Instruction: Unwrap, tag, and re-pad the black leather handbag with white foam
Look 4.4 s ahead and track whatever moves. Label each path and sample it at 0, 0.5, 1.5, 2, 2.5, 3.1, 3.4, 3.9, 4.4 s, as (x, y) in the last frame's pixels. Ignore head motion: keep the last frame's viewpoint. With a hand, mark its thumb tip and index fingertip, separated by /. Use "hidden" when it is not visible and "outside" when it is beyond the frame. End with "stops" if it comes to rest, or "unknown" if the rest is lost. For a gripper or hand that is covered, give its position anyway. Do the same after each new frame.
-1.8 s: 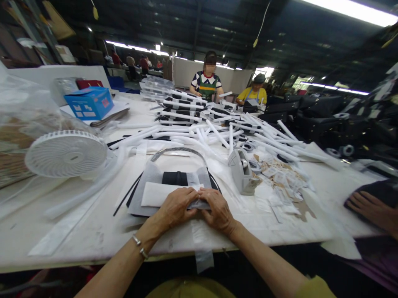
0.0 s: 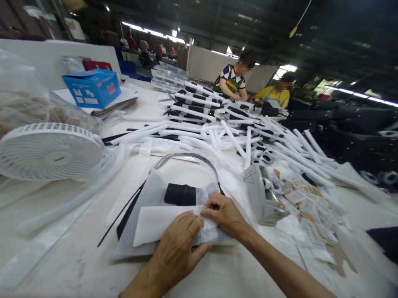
piece of clear tape: hidden hidden hidden hidden (281, 219) (264, 224) (219, 222) (201, 208) (201, 207)
left hand: (204, 244)/(205, 231) (206, 242)/(211, 233) (201, 239)/(210, 238) (202, 240)/(211, 239) (205, 241)/(212, 235) (202, 240)/(211, 236) stops
right hand: (204, 211)/(205, 213) (202, 208)/(208, 208) (278, 198)/(276, 193) (290, 200)/(290, 191) (283, 220)/(284, 228) (269, 223)/(269, 226) (226, 223)/(223, 222) (208, 216)/(205, 211) (199, 207)/(200, 197)

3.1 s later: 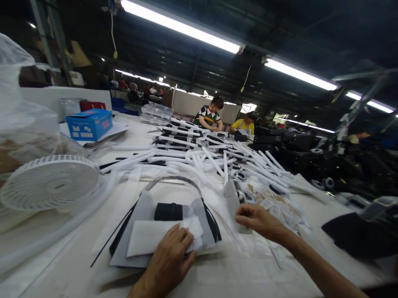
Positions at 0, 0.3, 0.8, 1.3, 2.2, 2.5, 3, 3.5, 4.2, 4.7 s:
piece of clear tape: (235, 220) (201, 222) (188, 220) (188, 222) hidden hidden hidden hidden hidden hidden
left hand: (189, 248)/(196, 240) (191, 249)/(196, 241) (192, 250)/(195, 243) (192, 250)/(195, 244) (191, 250)/(197, 237) (186, 246)/(191, 252) (145, 237)/(151, 224) (144, 235)/(149, 220) (143, 257)/(152, 239) (141, 276)/(153, 246)
right hand: (238, 218)/(239, 222) (206, 222)/(204, 222) (194, 226)/(191, 222) (186, 222)/(186, 213) (181, 213)/(180, 204) (181, 232)/(177, 218) (171, 240)/(179, 216) (158, 261)/(155, 231) (168, 257)/(156, 237) (169, 258)/(156, 239)

